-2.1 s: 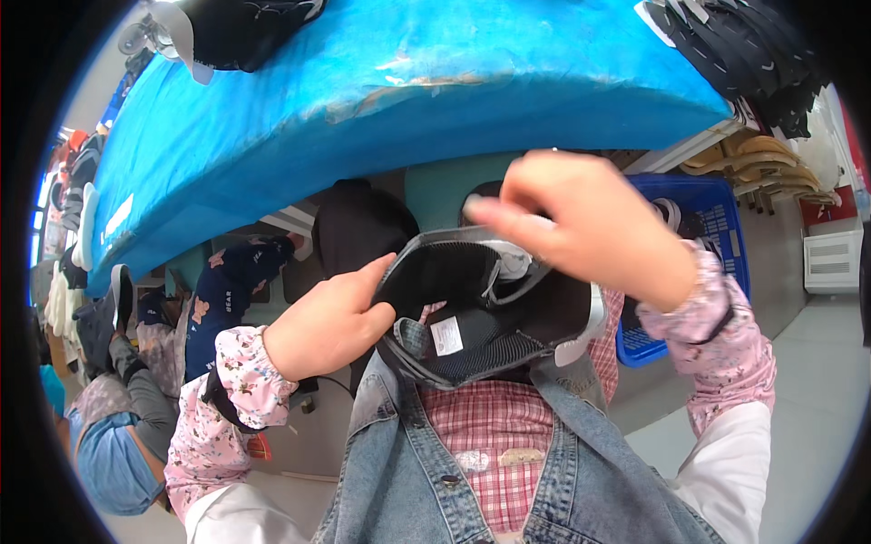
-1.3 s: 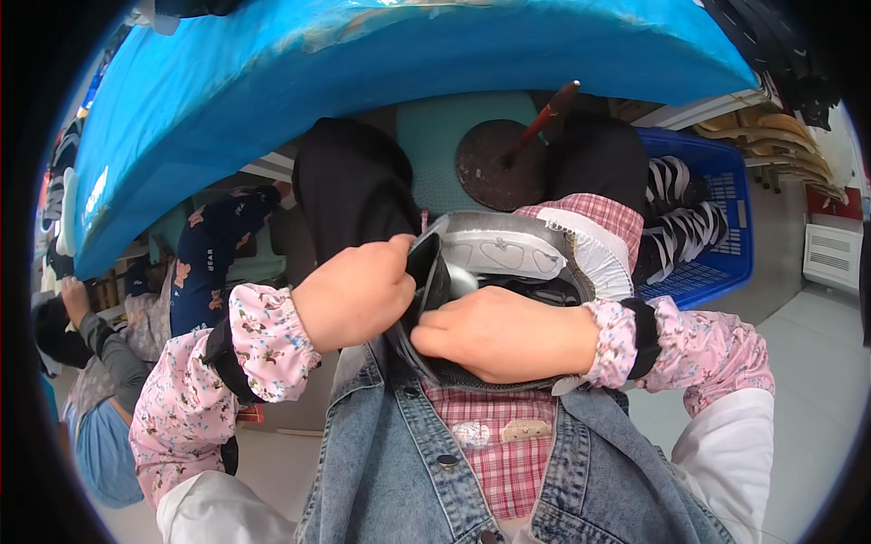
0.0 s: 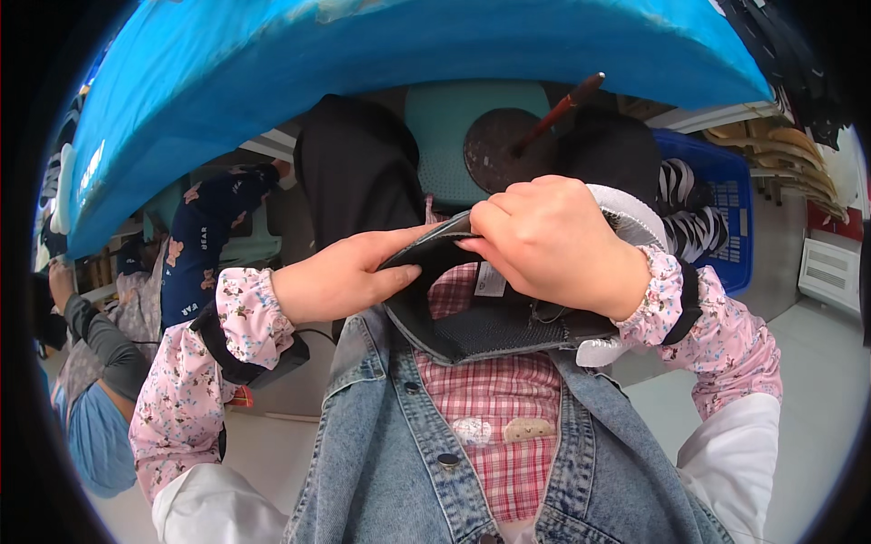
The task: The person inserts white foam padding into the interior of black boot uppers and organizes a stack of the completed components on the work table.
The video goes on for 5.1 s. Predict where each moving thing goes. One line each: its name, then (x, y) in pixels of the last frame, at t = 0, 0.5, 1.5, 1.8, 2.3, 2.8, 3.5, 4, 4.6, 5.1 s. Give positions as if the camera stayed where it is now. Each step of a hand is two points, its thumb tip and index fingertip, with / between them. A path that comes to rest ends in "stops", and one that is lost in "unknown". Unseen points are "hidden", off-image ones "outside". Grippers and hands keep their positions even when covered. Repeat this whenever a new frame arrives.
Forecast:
black boot upper with white toe trim: (506, 283) (509, 290) (508, 296) (506, 282) (504, 276) (505, 288) (512, 274) (515, 278) (589, 122) outside
left hand: (419, 276)/(449, 232) (427, 291)/(452, 241) (457, 266)/(446, 243) (452, 250)/(428, 245) (442, 248)/(461, 222) (483, 257)/(459, 244) (474, 236)/(468, 221) (487, 242)/(462, 235) (496, 47)/(468, 35) outside
right hand: (476, 245)/(501, 235) (474, 245)/(500, 234) (477, 243)/(511, 223) (502, 292)/(523, 242) (532, 239)/(555, 231) (525, 233)/(553, 225) (561, 224)/(578, 212) (567, 227)/(583, 210) (681, 56)/(730, 37) (470, 25)/outside

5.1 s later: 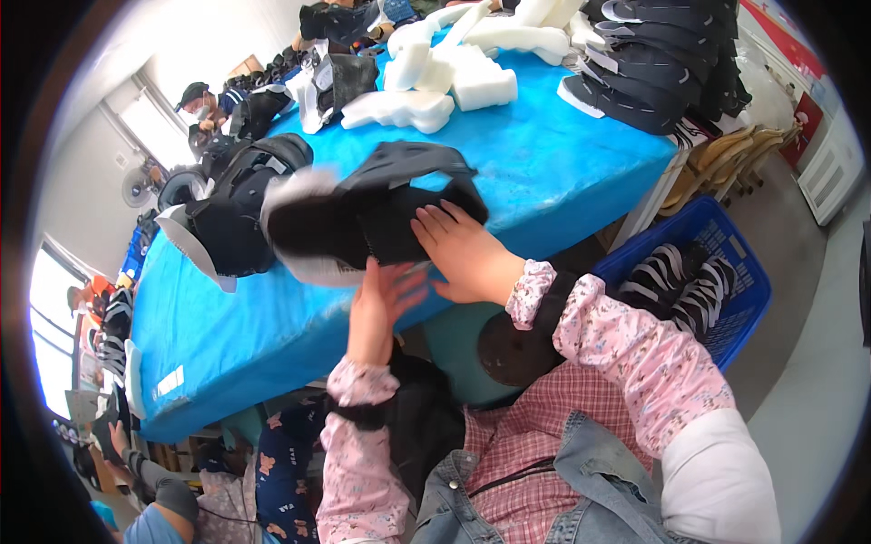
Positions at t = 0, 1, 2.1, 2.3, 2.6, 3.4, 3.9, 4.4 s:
black boot upper with white toe trim: (374, 215) (387, 223) (388, 232) (372, 232) (422, 127) (456, 198) (450, 198) (457, 196)
left hand: (377, 262)/(400, 259) (439, 277)/(422, 223) (372, 308)/(371, 263) (334, 306)/(346, 266) (370, 294)/(325, 246) (426, 270)/(428, 227) (437, 276)/(412, 229) (452, 274)/(429, 215)
right hand: (438, 279)/(421, 222) (454, 272)/(438, 225) (457, 270)/(432, 224) (448, 263)/(430, 224) (417, 222)/(419, 212) (455, 263)/(436, 226) (454, 250)/(446, 224) (461, 256)/(452, 216)

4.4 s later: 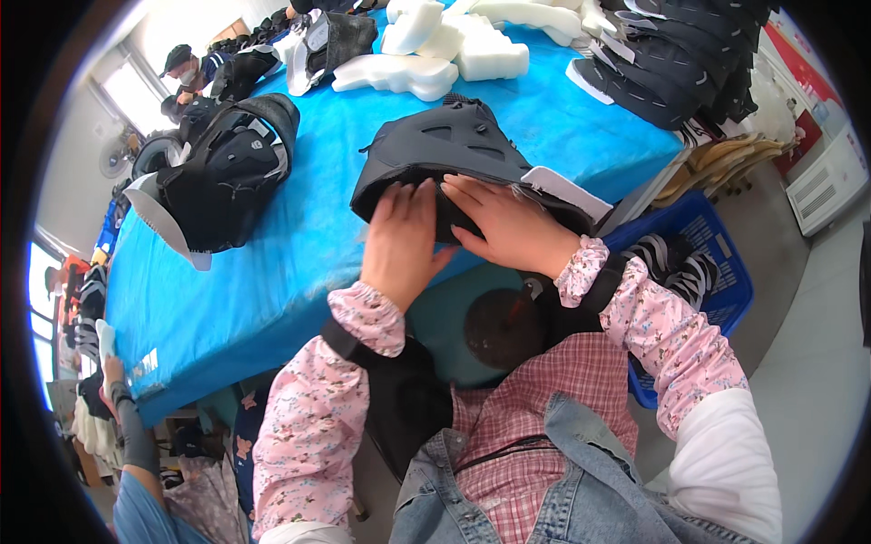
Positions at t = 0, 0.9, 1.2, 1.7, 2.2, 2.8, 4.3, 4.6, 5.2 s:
black boot upper with white toe trim: (460, 166) (452, 194) (485, 168) (470, 163) (479, 184) (509, 169) (552, 209) (539, 247) (524, 195)
left hand: (447, 249)/(428, 184) (318, 274)/(378, 241) (322, 330)/(369, 285) (343, 335)/(387, 293) (398, 297)/(433, 248) (462, 313)/(433, 256) (394, 284)/(293, 236) (424, 281)/(383, 250) (371, 302)/(259, 241)
right hand: (460, 231)/(452, 187) (488, 293)/(449, 265) (464, 365)/(440, 301) (410, 454)/(373, 335) (464, 325)/(438, 287) (484, 330)/(462, 287) (493, 295)/(485, 259) (452, 330)/(444, 294) (521, 260)/(506, 220)

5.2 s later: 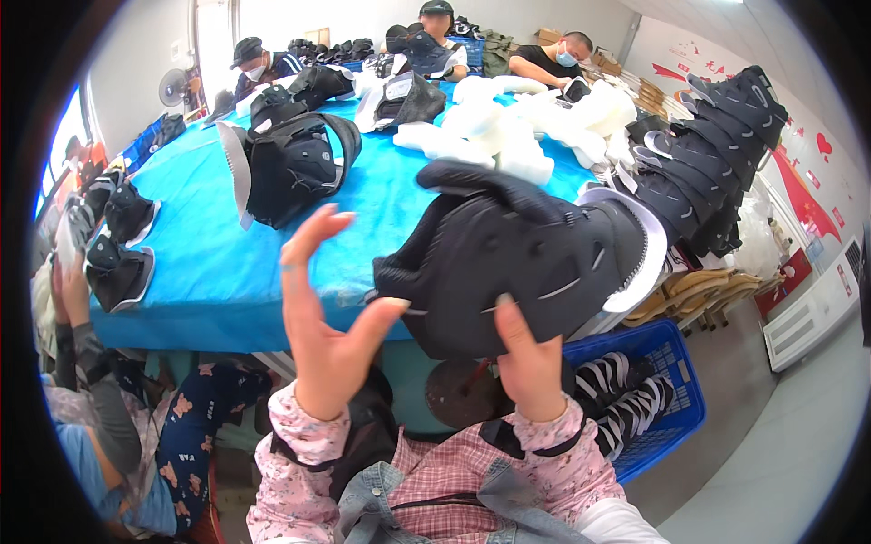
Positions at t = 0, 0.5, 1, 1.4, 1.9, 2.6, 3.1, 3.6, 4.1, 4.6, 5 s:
black boot upper with white toe trim: (514, 261) (475, 263) (491, 261) (451, 283) (420, 276) (445, 275) (401, 332) (614, 289) (672, 313) (680, 315) (688, 299)
left hand: (396, 290)/(337, 217) (463, 349)/(411, 231) (488, 326)/(461, 267) (444, 298)/(452, 276) (445, 330)/(438, 296) (414, 321)/(427, 268) (415, 382)/(444, 328) (365, 323)/(361, 283) (315, 282)/(314, 263) (310, 283)/(302, 268) (273, 300)/(267, 286)
right hand: (500, 304)/(497, 276) (515, 265)/(485, 250) (503, 305)/(526, 284) (506, 327)/(516, 283) (519, 314)/(529, 290) (484, 404)/(529, 311) (505, 391)/(480, 320) (614, 345)/(633, 334) (651, 348)/(687, 351) (660, 350)/(691, 353) (669, 340)/(696, 347)

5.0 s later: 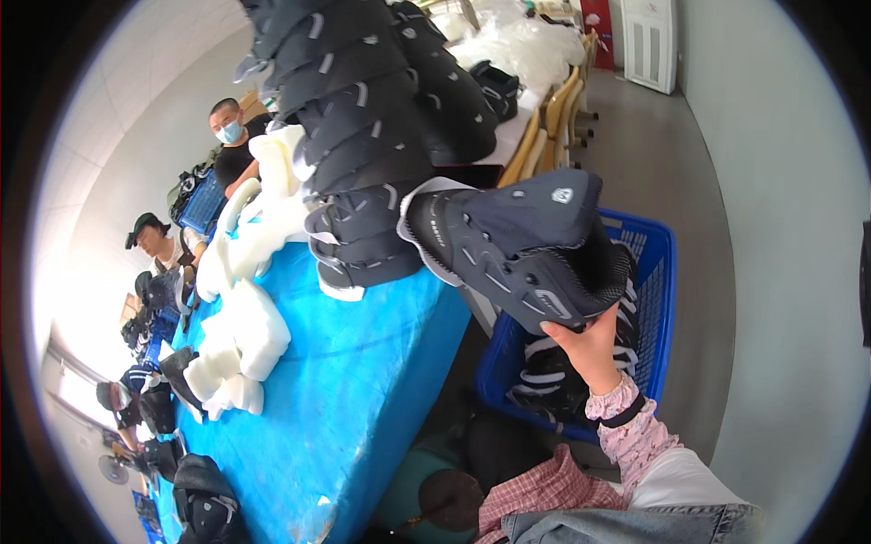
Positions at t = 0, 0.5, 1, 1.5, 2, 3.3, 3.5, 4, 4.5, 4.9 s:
black boot upper with white toe trim: (520, 248) (535, 201) (518, 146) (515, 111) (497, 58) hidden outside outside outside outside
left hand: outside outside outside/(308, 543) outside/(305, 537) outside/(304, 537) (295, 515)/(294, 520) (291, 519)/(294, 524) (289, 521)/(292, 524) (285, 525)/(286, 530) (252, 390)/(245, 357)
right hand: (543, 326)/(587, 275) (549, 273)/(598, 234) (535, 226)/(594, 189) (537, 180)/(596, 143) (525, 134)/(595, 97) unknown

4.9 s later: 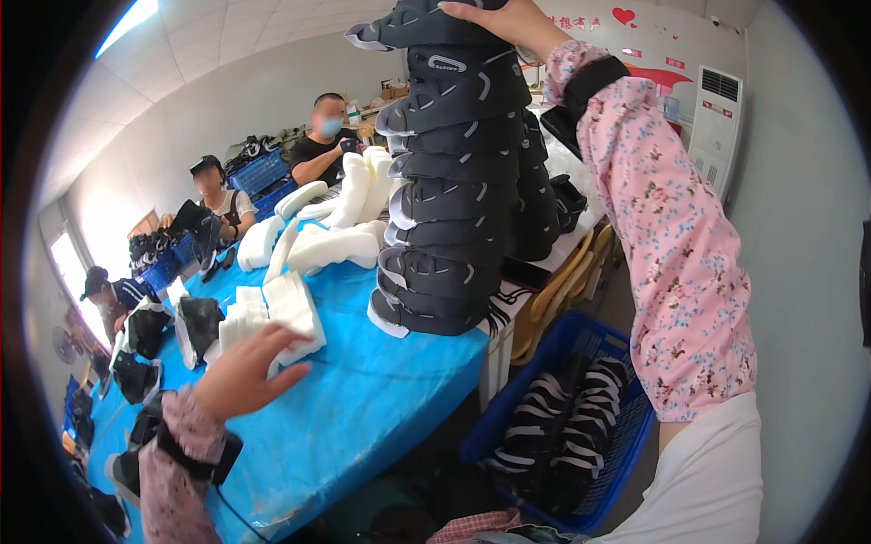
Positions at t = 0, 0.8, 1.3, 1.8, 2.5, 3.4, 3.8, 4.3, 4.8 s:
black boot upper with white toe trim: (438, 22) (473, 9) (451, 31) (466, 52) (420, 50) (189, 491) (216, 516) (219, 499) (219, 478)
tall stack of nested black boot uppers: (449, 190) (449, 190) (449, 190) (448, 196) (433, 202) (304, 402) (315, 409) (332, 408) (326, 394)
left hand: (306, 374)/(309, 346) (349, 399)/(350, 370) (448, 179)/(428, 128) (369, 336)/(366, 286) (324, 266)/(291, 188) (194, 527)/(199, 500) outside/(214, 520) (201, 516)/(221, 504) (195, 509)/(214, 500)
right hand: (447, 6)/outside outside outside/(445, 6) (426, 42)/(447, 27) (513, 52)/(482, 63) (296, 413)/(289, 378) (442, 259)/(454, 240) (423, 288)/(418, 298) (456, 298)/(442, 310)

